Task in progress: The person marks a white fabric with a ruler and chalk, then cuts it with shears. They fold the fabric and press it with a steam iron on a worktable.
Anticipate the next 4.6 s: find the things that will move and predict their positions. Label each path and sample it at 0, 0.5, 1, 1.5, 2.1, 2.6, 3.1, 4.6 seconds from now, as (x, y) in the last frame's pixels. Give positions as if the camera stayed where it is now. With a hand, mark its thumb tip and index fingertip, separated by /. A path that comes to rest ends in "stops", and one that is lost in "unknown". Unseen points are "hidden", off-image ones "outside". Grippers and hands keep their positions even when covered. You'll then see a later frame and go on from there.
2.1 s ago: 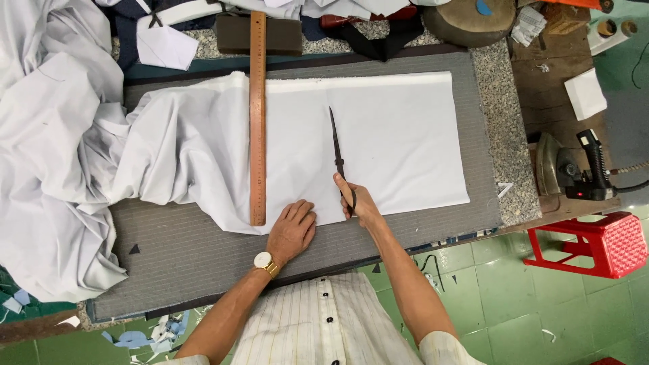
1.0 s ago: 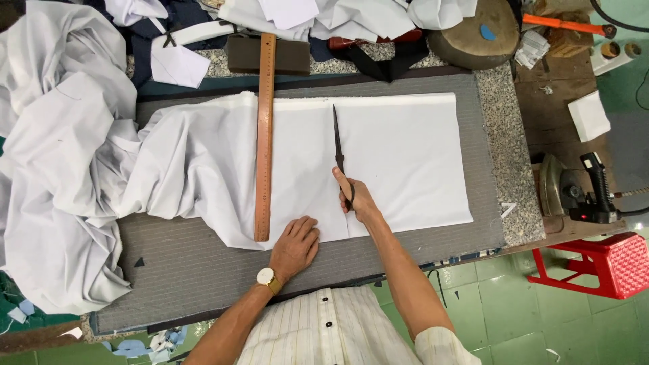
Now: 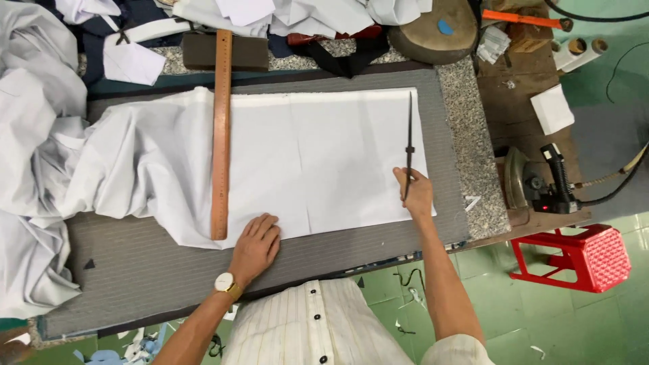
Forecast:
large dark tailor's shears: (410, 151) (447, 131) stops
small rectangular white fabric piece: (362, 159) (362, 159) (362, 159) (364, 155) (383, 184) (373, 173) (367, 178) (418, 30)
left hand: (279, 237)/(278, 231) (314, 236)/(313, 227) (325, 232)/(326, 225) (322, 228)/(325, 226) (331, 222)/(334, 219) (318, 147)/(320, 141) (316, 160)/(313, 152) (235, 208)/(216, 200)
right hand: (394, 170)/(399, 174) (442, 153)/(454, 147) (426, 211)/(424, 195) (430, 212)/(428, 208) (449, 209)/(447, 207) (433, 141)/(431, 136) (422, 159)/(424, 151) (312, 198)/(322, 202)

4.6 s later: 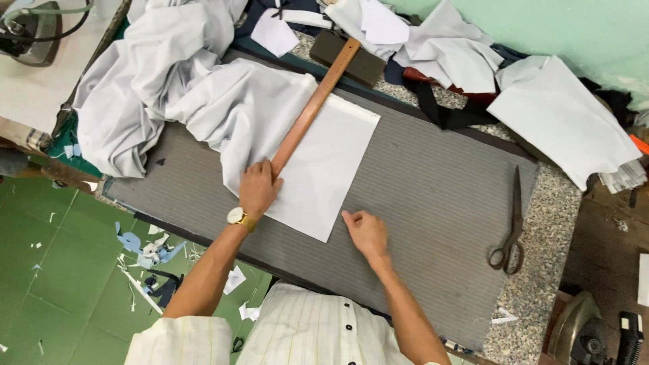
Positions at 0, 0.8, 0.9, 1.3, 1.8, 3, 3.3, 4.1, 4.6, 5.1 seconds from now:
long wooden ruler: (312, 109) (222, 144) (186, 184) (157, 194) (184, 122) (181, 129) stops
long white fabric length: (233, 112) (250, 122) (252, 127) (252, 117) (278, 151) (287, 171) (295, 169) (297, 166) (289, 168) (289, 159)
left hand: (280, 181)/(269, 166) (203, 242)/(187, 231) (175, 269)/(159, 261) (134, 267)/(121, 258) (165, 173)/(143, 162) (281, 166)/(277, 163) (300, 159)/(293, 147) (310, 175)/(317, 174) (291, 205)/(296, 191) (287, 182)/(284, 175)
right hand: (344, 211)/(352, 220) (341, 202)/(346, 205) (347, 199)/(351, 201) (395, 203)/(397, 207) (434, 293)/(434, 300) (429, 190)/(431, 189) (449, 209)/(451, 209) (464, 246)/(471, 234) (515, 271)/(513, 267) (530, 274)/(533, 273)

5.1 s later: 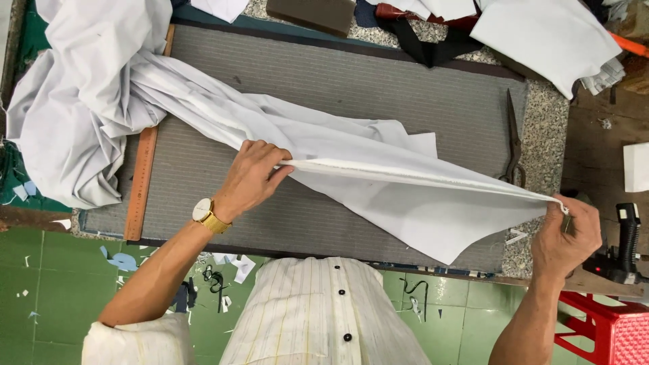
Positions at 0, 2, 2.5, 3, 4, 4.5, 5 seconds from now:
long white fabric length: (284, 142) hidden (300, 139) (288, 172) (304, 85) (312, 105) (323, 137)

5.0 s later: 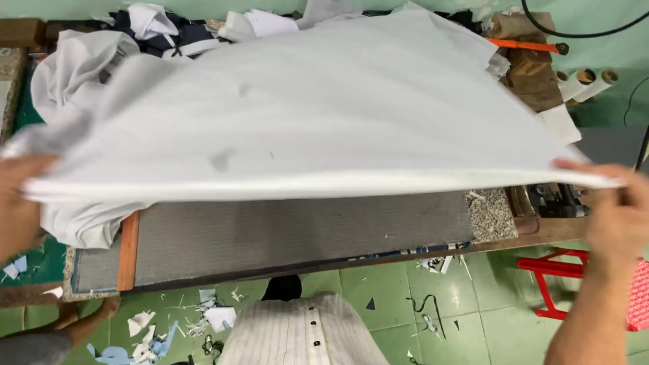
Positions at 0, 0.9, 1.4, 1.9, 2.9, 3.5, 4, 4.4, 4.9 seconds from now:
long white fabric length: (274, 122) (274, 183) (275, 191) (276, 190) (272, 190) (264, 184) (264, 181) (264, 181) (269, 184)
left hand: (36, 189)/(55, 160) (171, 299)/(181, 276) (159, 308)/(180, 288) (193, 322)/(184, 309) (223, 97)/(219, 98) (230, 108)/(227, 112) (258, 77)/(244, 50) (255, 83)/(245, 85) (247, 132)/(238, 128)
right hand: (597, 168)/(584, 174) (442, 292)/(437, 280) (453, 296)/(447, 295) (431, 282)/(431, 287) (262, 139)/(269, 114) (258, 141)/(268, 119) stops

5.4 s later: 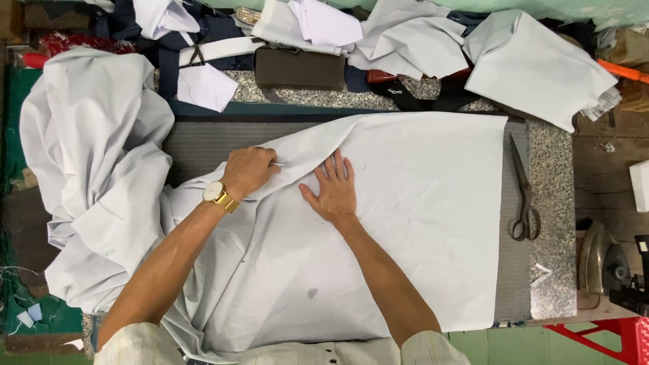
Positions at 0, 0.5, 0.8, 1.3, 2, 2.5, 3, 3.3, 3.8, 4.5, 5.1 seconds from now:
long white fabric length: (304, 233) (303, 224) (303, 225) (311, 225) (314, 224) (327, 219) (327, 219) (317, 237) (319, 245) (342, 278) (346, 302)
left hand: (278, 170)/(273, 167) (250, 100)/(248, 101) (266, 101)/(265, 93) (318, 146)/(317, 127) (322, 150)/(313, 122) (329, 152)/(320, 123) (337, 246)/(340, 230) outside outside/(244, 354) outside/(251, 363) outside
right hand: (300, 185)/(312, 158) (301, 186)/(312, 157) (300, 187)/(311, 157) (326, 169)/(327, 148) (443, 136)/(460, 119) (549, 327)/(563, 322) (463, 337)/(470, 329) (460, 326)/(470, 309) (447, 318)/(452, 303) outside/(475, 361) outside

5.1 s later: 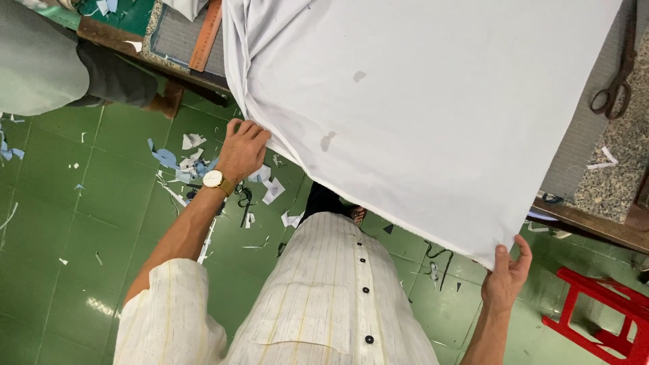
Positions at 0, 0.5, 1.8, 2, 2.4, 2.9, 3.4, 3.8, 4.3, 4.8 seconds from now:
long white fabric length: (385, 91) (386, 89) (382, 83) (374, 55) (377, 47) (389, 91) (389, 91) (379, 87) outside outside
left hand: (262, 142)/(267, 139) (271, 145)/(270, 147) (283, 138)/(294, 131) (273, 136)/(274, 136) (268, 150)/(272, 144) (273, 152)/(270, 148) (279, 149)/(291, 145) (278, 130)/(272, 134) (276, 50)/(275, 52) outside
right hand: (501, 248)/(514, 238) (505, 248)/(508, 240) (499, 247)/(499, 240) (500, 250)/(498, 241) (492, 246)/(490, 237) (488, 250)/(484, 245) (488, 249)/(484, 242) (497, 259)/(494, 244) (558, 202)/(553, 190) (632, 114)/(624, 106)

